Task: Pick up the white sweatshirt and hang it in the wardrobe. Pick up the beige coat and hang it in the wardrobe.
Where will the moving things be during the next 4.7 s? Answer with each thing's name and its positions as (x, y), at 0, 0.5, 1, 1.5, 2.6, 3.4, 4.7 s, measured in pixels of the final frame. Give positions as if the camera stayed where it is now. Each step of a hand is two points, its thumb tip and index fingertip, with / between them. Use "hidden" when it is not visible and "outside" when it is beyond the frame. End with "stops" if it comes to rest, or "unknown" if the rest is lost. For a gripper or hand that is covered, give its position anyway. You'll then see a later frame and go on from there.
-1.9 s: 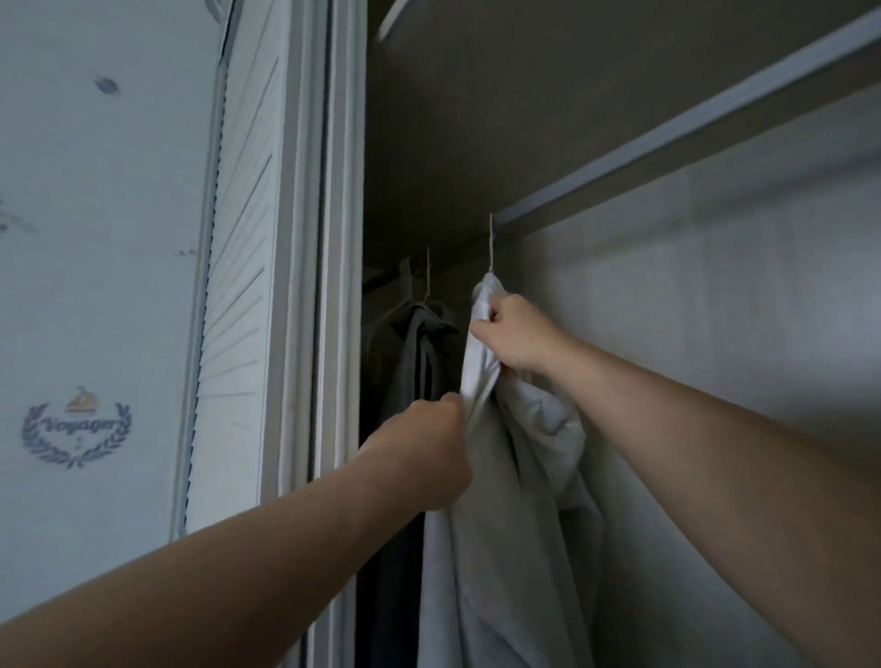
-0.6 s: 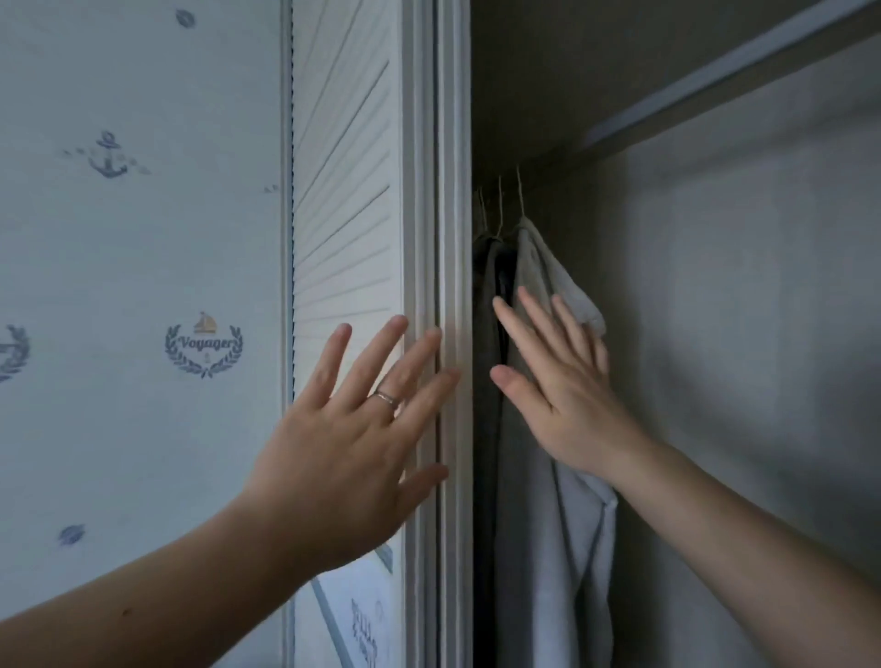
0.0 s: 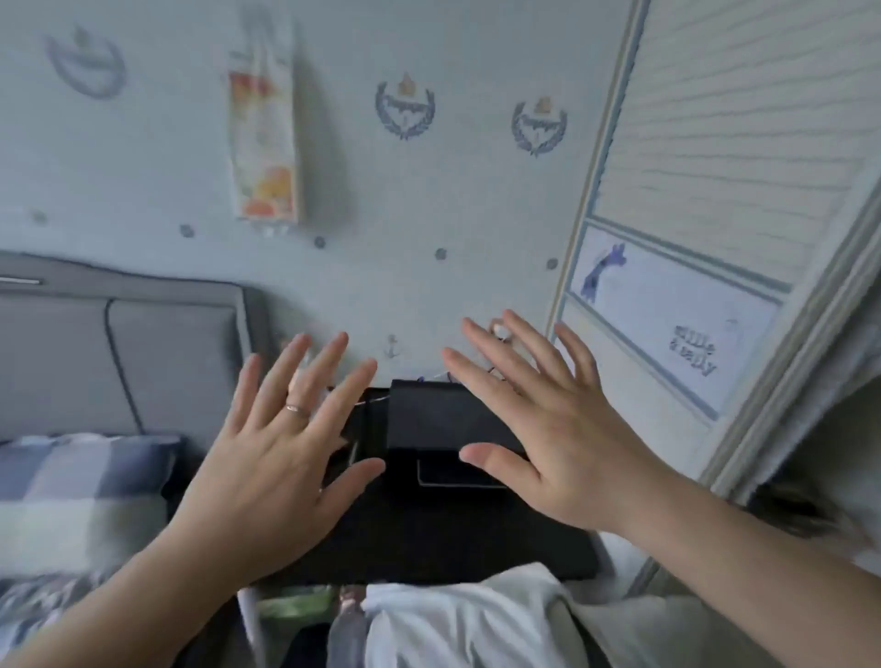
left hand: (380, 460)/(367, 368) outside outside unknown
right hand: (463, 440)/(451, 355) outside outside outside unknown

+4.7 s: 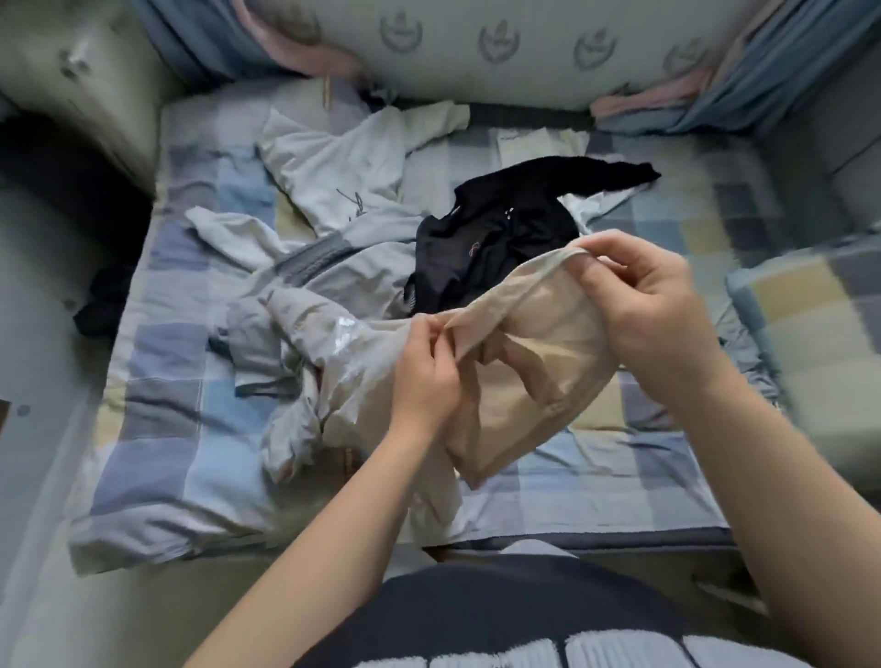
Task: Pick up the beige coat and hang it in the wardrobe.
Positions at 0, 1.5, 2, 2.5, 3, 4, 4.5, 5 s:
beige zip-up coat: (447, 386) (863, 429) (759, 407) (746, 416) (862, 459) (867, 493) (749, 419) (833, 455)
left hand: (444, 333)/(458, 338) outside (863, 280)/outside (824, 244)/(809, 232) (863, 368)/outside outside (762, 316)/(754, 323) outside/(838, 344)
right hand: (568, 256)/(556, 265) outside outside (844, 374)/(875, 408) outside outside (771, 480)/(767, 420) outside

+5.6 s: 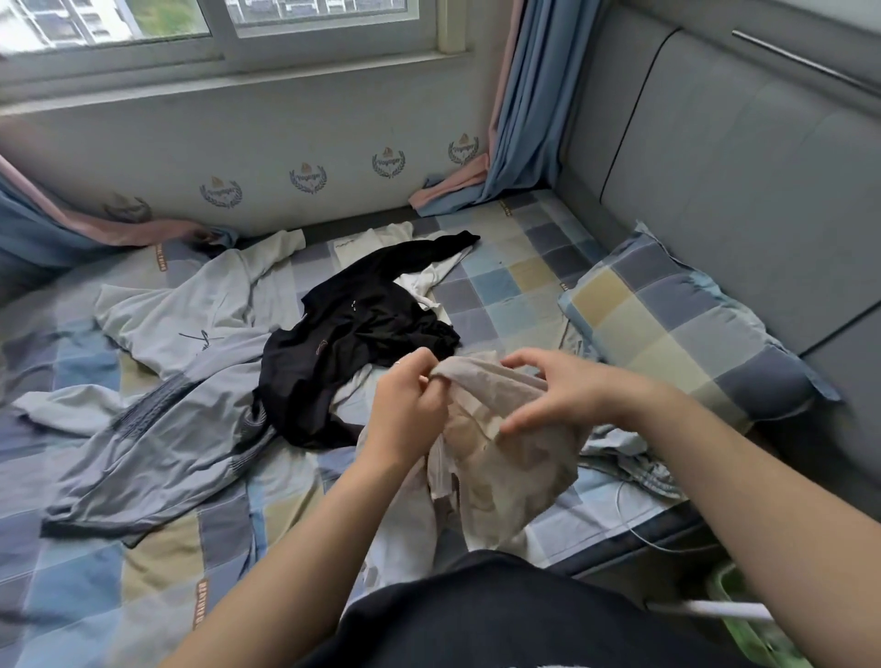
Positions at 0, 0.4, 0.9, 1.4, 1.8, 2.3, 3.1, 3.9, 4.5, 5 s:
beige zip-up coat: (482, 455) (488, 431) (488, 404) (438, 483) (432, 463) (490, 466) (394, 510) outside hidden hidden
left hand: (436, 377)/(437, 391) (453, 381)/(429, 398) (421, 370)/(450, 385) (393, 347)/(451, 373) (408, 376)/(401, 386) (458, 444)/(461, 444) (310, 439)/(317, 440) outside unknown
right hand: (501, 430)/(497, 382) (561, 331)/(556, 334) (533, 261)/(530, 237) (468, 454)/(476, 480) (516, 399)/(502, 399) (560, 376)/(529, 374) (509, 488)/(504, 477) unknown

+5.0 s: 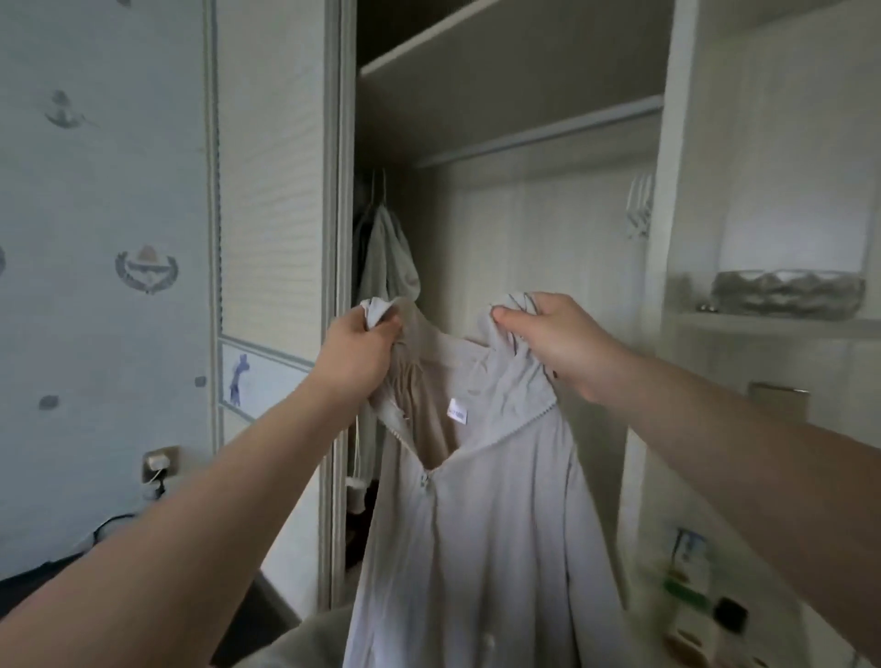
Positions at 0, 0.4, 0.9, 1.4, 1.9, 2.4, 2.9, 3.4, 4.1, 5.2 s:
beige zip-up coat: (475, 523) (472, 367) (485, 309) (478, 297) (480, 305) (475, 307) (473, 345) (462, 490) outside hidden
white wire hanger: hidden hidden hidden hidden hidden (619, 154) (571, 176) (680, 274) hidden hidden
left hand: (396, 315)/(403, 329) (438, 207)/(441, 218) (474, 179)/(471, 189) (477, 182)/(475, 193) (477, 193)/(471, 205) (474, 201)/(470, 211) (473, 232)/(469, 247) (451, 291)/(457, 300) (465, 589)/(453, 627) unknown
right hand: (493, 311)/(490, 324) (501, 212)/(511, 220) (590, 181)/(594, 158) (666, 138)/(672, 135) (655, 133)/(657, 125) (660, 122)/(670, 109) (608, 174)/(597, 187) (808, 430)/(775, 402) unknown

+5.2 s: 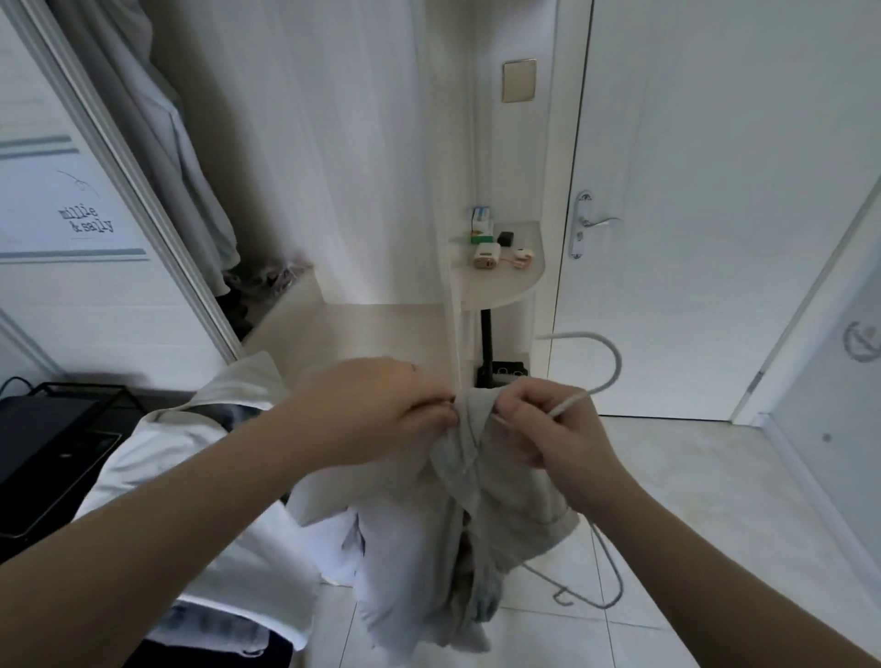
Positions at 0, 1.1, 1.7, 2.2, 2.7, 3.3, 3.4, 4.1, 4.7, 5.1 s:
beige zip-up coat: (447, 516) (431, 615) (428, 624) (415, 596) (436, 617) (515, 638) (519, 648) (504, 621) (489, 653) (497, 650)
white wire hanger: (544, 441) (410, 438) (395, 505) (358, 474) (405, 517) (476, 507) (495, 509) (510, 529) (500, 554) (498, 522)
left hand: (458, 413)/(426, 425) (393, 456)/(397, 484) (369, 510)/(367, 537) (331, 486)/(340, 502) (385, 527)/(389, 551) (461, 530)/(445, 499) (471, 534)/(429, 488) (383, 465)/(396, 451) (429, 505)/(457, 482) (423, 514)/(427, 485)
right hand: (501, 395)/(497, 425) (466, 566)/(467, 541) (564, 533)/(580, 537) (543, 573)/(575, 572) (552, 528)/(552, 517) (495, 546)/(486, 522) (496, 513)/(483, 514) (490, 524)/(518, 558) (472, 542)/(491, 583) (479, 514)/(485, 552)

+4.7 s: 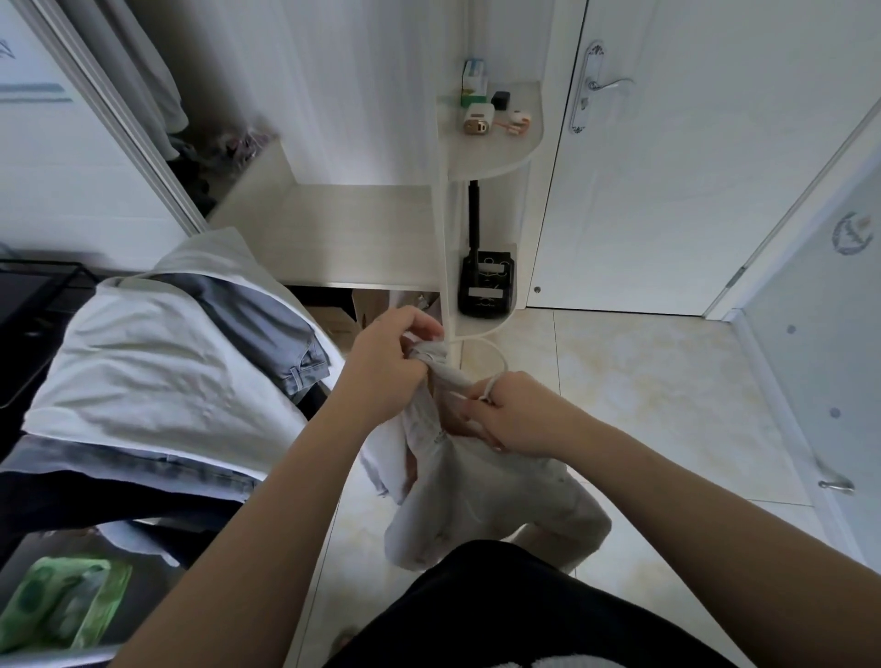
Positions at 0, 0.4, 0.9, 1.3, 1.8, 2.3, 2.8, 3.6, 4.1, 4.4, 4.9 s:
beige zip-up coat: (468, 482) (476, 479) (474, 442) (475, 443) (473, 445) (466, 448) (474, 460) (427, 428) (450, 372) (479, 379) (462, 359)
white wire hanger: (482, 402) (482, 371) (530, 347) (559, 354) (544, 329) (532, 326) (480, 335) (407, 292) (398, 229) (457, 178) (445, 144)
left hand: (412, 360)/(441, 336) (406, 367)/(410, 339) (369, 369)/(346, 344) (280, 341)/(291, 342) (389, 385)/(360, 354) (322, 306)/(326, 284) (415, 343)/(425, 342) (338, 313)/(353, 307) (335, 266)/(349, 261) (366, 197)/(383, 195) (297, 141)/(316, 168)
right hand: (455, 392)/(472, 427) (463, 364)/(467, 398) (506, 332)/(506, 369) (543, 345)/(545, 379) (527, 321)/(524, 355) (512, 323)/(515, 358) (476, 334)/(474, 343) (550, 325)/(526, 328) (543, 260)/(505, 210) (497, 207)/(496, 245) (493, 172)/(504, 219)

